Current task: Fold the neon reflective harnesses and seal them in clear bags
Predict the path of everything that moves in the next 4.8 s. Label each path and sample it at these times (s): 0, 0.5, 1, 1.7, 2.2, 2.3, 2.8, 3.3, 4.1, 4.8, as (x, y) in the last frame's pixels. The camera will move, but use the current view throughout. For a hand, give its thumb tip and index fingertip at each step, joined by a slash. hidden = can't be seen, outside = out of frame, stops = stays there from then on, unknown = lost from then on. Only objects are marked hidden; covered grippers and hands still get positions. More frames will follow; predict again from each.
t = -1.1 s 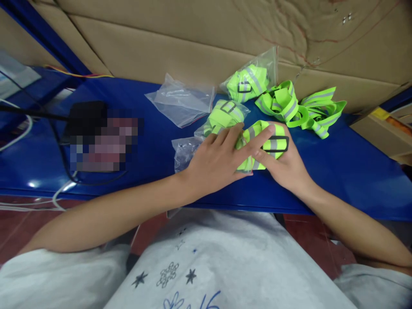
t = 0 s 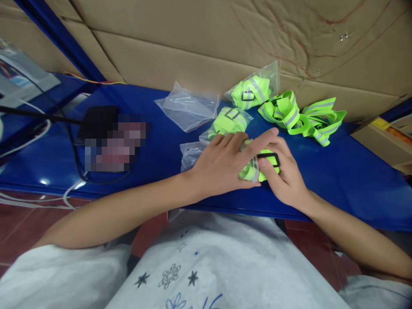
folded neon reflective harness: (259, 165) (258, 157) (250, 165) (206, 162) (223, 163) (227, 164) (248, 210) (259, 193) (241, 177) (236, 179)
clear zip bag: (216, 165) (219, 157) (223, 162) (220, 166) (231, 160) (233, 159) (250, 206) (264, 185) (243, 172) (237, 175)
left hand: (254, 178)/(271, 133) (257, 165)/(275, 128) (258, 170)/(280, 136) (250, 166)/(281, 146) (261, 213)/(308, 188) (251, 200)/(285, 148) (259, 173)/(263, 159) (248, 148)/(241, 149) (241, 143)/(241, 135) (244, 153)/(241, 143)
right hand: (259, 164)/(250, 151) (258, 157)/(266, 149) (259, 166)/(244, 161) (232, 215)/(234, 188) unknown

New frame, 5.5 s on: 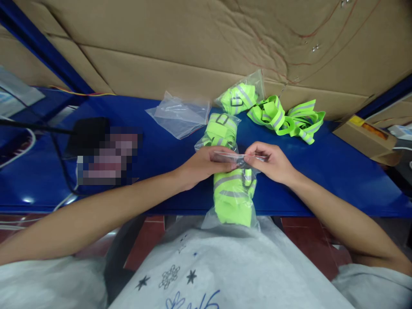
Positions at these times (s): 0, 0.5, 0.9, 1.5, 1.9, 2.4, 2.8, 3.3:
folded neon reflective harness: (233, 196) (233, 202) (233, 205) (232, 209) (235, 209) (234, 207) (227, 175) (242, 136)
clear zip bag: (233, 191) (233, 198) (233, 201) (232, 206) (235, 205) (235, 202) (228, 169) (241, 133)
left hand: (240, 168)/(237, 157) (243, 167)/(240, 164) (242, 167)/(240, 170) (242, 168)/(235, 177) (238, 168)/(230, 181) (238, 162)/(240, 172) (221, 128)/(230, 135) (196, 111)/(203, 116)
right hand: (244, 159)/(248, 160) (243, 166)/(244, 166) (240, 167)/(243, 167) (239, 170)/(242, 171) (241, 168)/(244, 169) (252, 146)/(249, 162) (250, 160)/(246, 163) (255, 136)/(253, 145)

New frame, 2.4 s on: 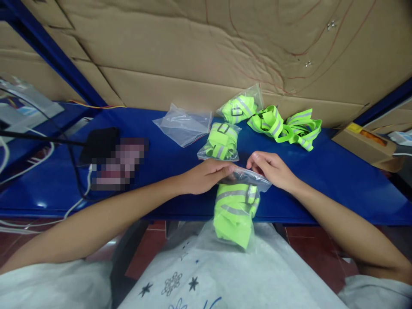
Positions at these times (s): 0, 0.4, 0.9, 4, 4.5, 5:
folded neon reflective harness: (235, 213) (228, 181) (242, 144) (212, 115) stops
clear zip bag: (236, 208) (229, 176) (241, 141) (214, 112) stops
left hand: (238, 168)/(240, 179) (222, 137)/(230, 143) (199, 122)/(206, 126) (136, 250)/(145, 258) unknown
right hand: (251, 153)/(249, 169) (249, 167)/(246, 170) (254, 144)/(252, 153) unknown

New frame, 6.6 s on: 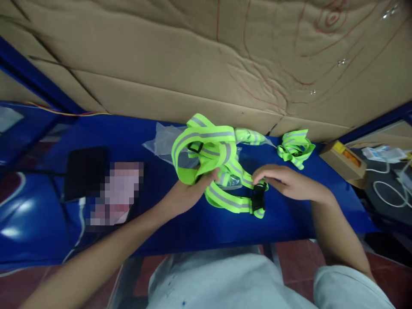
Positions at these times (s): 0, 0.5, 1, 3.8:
neon harness with black buckle: (219, 165) (223, 169) (221, 179) (265, 186)
left hand: (218, 172)/(222, 174) (203, 215)/(199, 219) (255, 239)/(250, 204) (173, 146)/(173, 120)
right hand: (266, 180)/(253, 182) (267, 196)/(269, 191) unknown

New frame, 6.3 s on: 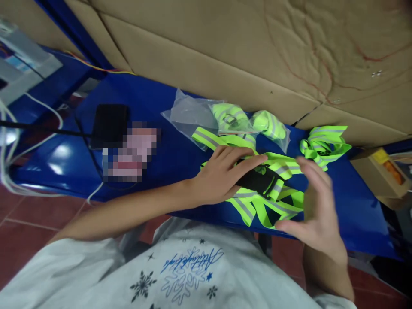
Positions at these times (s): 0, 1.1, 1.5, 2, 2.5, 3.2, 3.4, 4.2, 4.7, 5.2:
neon harness with black buckle: (257, 182) (260, 185) (282, 174) (330, 105) (318, 113) (292, 135) (295, 137) (346, 99) (335, 118) hidden
left hand: (239, 177)/(266, 160) (252, 211)/(262, 182) (306, 160)/(292, 158) unknown
right hand: (276, 222)/(293, 162) (303, 183)/(279, 198) (309, 152)/(294, 161) unknown

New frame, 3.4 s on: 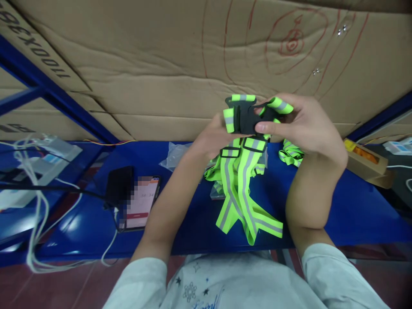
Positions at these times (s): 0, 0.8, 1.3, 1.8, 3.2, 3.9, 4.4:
neon harness with black buckle: (246, 159) (256, 134) (251, 147) (248, 141) (183, 97) (181, 99) (168, 94)
left hand: (261, 133)/(258, 114) (260, 142)/(266, 133) (267, 137)/(277, 134) unknown
right hand: (257, 125)/(255, 113) (286, 78)/(302, 51) (274, 114)/(253, 108) (269, 132)/(247, 100) (238, 172)/(243, 157) (227, 170)/(224, 164) unknown

